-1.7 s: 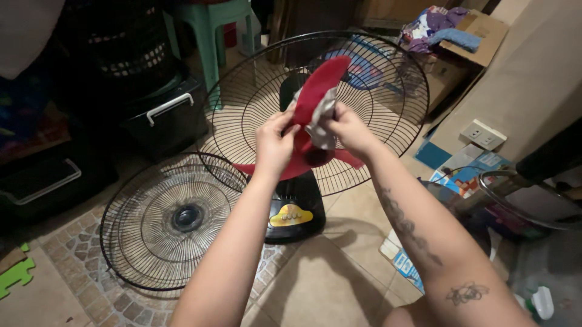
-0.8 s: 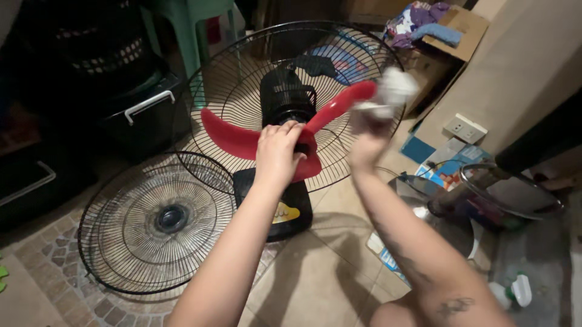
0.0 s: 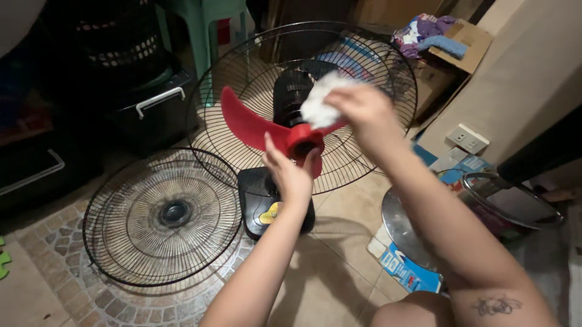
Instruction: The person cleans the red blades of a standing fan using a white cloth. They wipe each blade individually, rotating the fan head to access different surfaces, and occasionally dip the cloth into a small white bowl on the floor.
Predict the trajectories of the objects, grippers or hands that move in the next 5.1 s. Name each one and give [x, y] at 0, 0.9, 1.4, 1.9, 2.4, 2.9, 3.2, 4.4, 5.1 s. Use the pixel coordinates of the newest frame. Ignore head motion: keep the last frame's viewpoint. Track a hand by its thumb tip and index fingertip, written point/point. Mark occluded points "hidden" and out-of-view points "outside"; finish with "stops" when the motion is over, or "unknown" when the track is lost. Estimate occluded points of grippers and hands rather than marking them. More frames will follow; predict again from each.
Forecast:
white cloth: [323, 100] [300, 138] [364, 133] [291, 157] [263, 153] [283, 162] [301, 186] [310, 165] [379, 141]
fan head with three red blades: [305, 144] [304, 139] [306, 143] [310, 134] [311, 138] [312, 142] [311, 141] [317, 139] [311, 139]
left hand: [315, 151]/[263, 134] [292, 158]/[279, 145] [270, 146]/[273, 149] [270, 145]/[275, 152] [271, 155]/[272, 144] [283, 170]/[282, 162] [281, 170]/[280, 163] [315, 138]/[299, 122] [301, 146]/[293, 129]
right hand: [340, 111]/[328, 98] [312, 143]/[307, 128] [373, 129]/[371, 120] [297, 179]/[289, 164] [276, 168]/[266, 148] [288, 174]/[286, 156] [305, 199]/[306, 186] [308, 158]/[298, 147] [356, 149]/[357, 138]

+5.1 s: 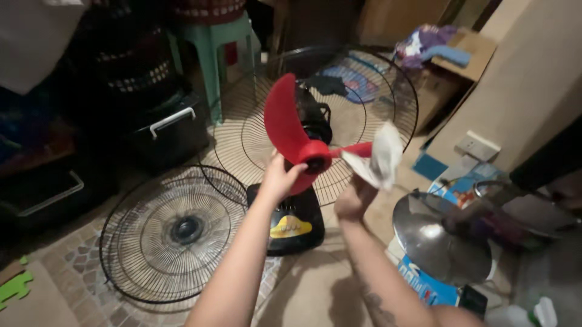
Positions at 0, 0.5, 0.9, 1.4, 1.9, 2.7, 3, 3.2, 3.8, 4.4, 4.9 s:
white cloth: [379, 158] [294, 106] [358, 88] [298, 136] [364, 115] [386, 151] [301, 152] [315, 148] [311, 189] [303, 179] [323, 149]
left hand: [304, 165]/[296, 149] [299, 167]/[290, 152] [306, 168]/[297, 143] [305, 157]/[305, 147] [312, 160]/[312, 146] [299, 165]/[292, 149] [289, 166]/[293, 163] [290, 160]/[288, 166] [291, 160]/[287, 167] [282, 168]/[291, 175] [297, 178]/[298, 186]
right hand: [357, 166]/[358, 156] [297, 108]/[293, 97] [350, 95]/[362, 73] [306, 143]/[308, 136] [367, 132]/[362, 118] [376, 155]/[382, 142] [310, 169]/[299, 151] [332, 160]/[323, 147] [323, 197]/[316, 184] [310, 199]/[304, 186] [319, 172]/[327, 154]

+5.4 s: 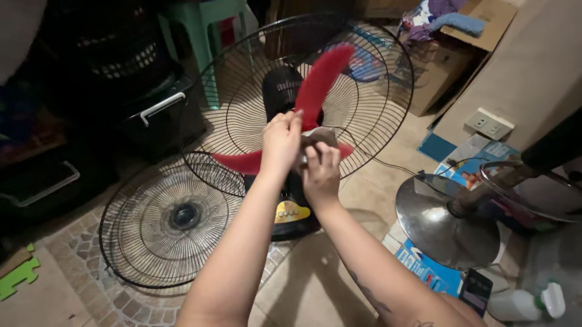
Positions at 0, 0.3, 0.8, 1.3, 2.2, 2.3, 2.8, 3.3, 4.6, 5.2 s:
white cloth: [317, 143] [309, 145] [300, 141] [325, 101] [283, 149] [290, 149] [288, 129] [372, 90] [309, 161] [337, 113]
left hand: [300, 116]/[298, 116] [282, 120]/[284, 133] [266, 129]/[279, 142] [266, 133]/[276, 149] [244, 140]/[286, 140] [266, 138]/[291, 149] [273, 142]/[280, 146] [266, 140]/[274, 152] [270, 154]/[278, 156] [293, 131]/[291, 121]
right hand: [307, 164]/[309, 146] [300, 158]/[318, 149] [311, 143]/[303, 142] [323, 131]/[329, 103] [292, 163]/[279, 148] [302, 171]/[292, 156] [308, 147]/[292, 123] [383, 107]/[379, 83] [312, 164]/[318, 153] [334, 128]/[328, 119]

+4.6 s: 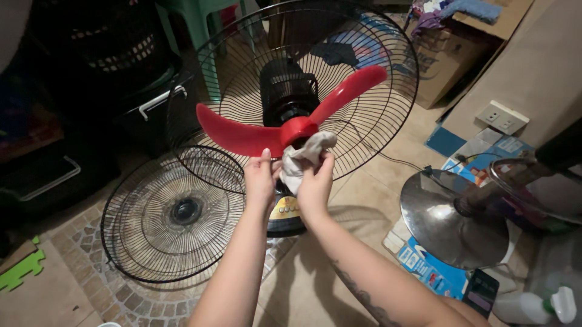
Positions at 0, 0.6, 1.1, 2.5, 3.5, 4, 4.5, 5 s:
white cloth: [305, 159] [335, 109] [339, 86] [313, 107] [299, 159] [287, 140] [302, 149] [301, 156]
left hand: [265, 152]/[273, 154] [286, 130]/[283, 119] [288, 132]/[287, 123] [277, 137]/[268, 133] [263, 140]/[263, 138] [270, 149]/[271, 145] [277, 148]/[277, 144] [277, 150]/[275, 146]
right hand: [307, 163]/[314, 151] [331, 124]/[325, 115] [337, 83]/[338, 70] [319, 124]/[306, 112] [316, 175]/[304, 151] [298, 153]/[296, 125] [306, 159]/[321, 143] [297, 158]/[313, 145]

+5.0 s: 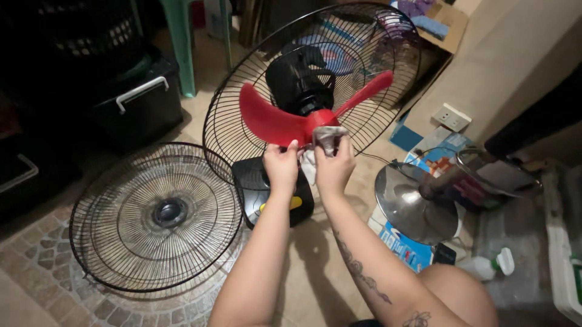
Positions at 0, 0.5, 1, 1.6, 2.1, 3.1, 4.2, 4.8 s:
white cloth: [323, 147] [323, 153] [348, 157] [250, 144] [287, 139] [287, 165] [323, 166] [315, 170]
left hand: [294, 143]/[292, 139] [296, 142]/[294, 141] [273, 119]/[269, 110] [248, 146]/[247, 131] [253, 156]/[254, 146] [246, 145]/[250, 146] [290, 177]/[294, 165] [303, 182]/[304, 162]
right hand: [319, 149]/[335, 136] [325, 151]/[334, 144] [357, 150]/[361, 141] [262, 163]/[251, 142] [282, 159]/[277, 142] [301, 150]/[294, 146] [320, 163]/[323, 152] [298, 189]/[293, 184]

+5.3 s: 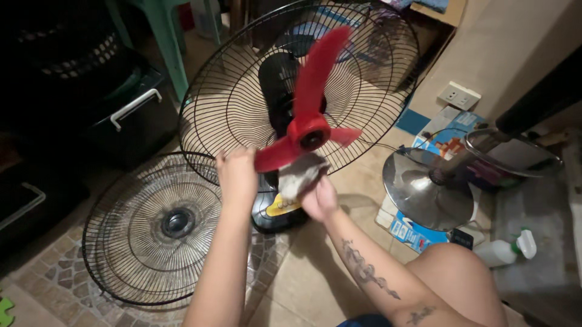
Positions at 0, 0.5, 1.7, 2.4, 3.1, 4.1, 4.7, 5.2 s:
white cloth: [300, 176] [296, 169] hidden [324, 146] [383, 162] [359, 156] [306, 99] [301, 64]
fan head with three red blades: [309, 133] [315, 133] [307, 129] [305, 133] [303, 131] [293, 143] [301, 133] [302, 137]
left hand: [250, 159]/[257, 147] [267, 174]/[278, 162] [302, 180]/[300, 159] [260, 144]/[282, 137] [261, 149]/[285, 141] [285, 169]/[294, 167] [283, 121]/[276, 111] [277, 130]/[271, 122]
right hand: [318, 166]/[299, 157] [294, 167]/[296, 158] [296, 177]/[289, 178] [335, 148]/[333, 117] [396, 163]/[384, 154] [375, 152]/[366, 144] [309, 92]/[299, 81] [312, 55]/[290, 58]

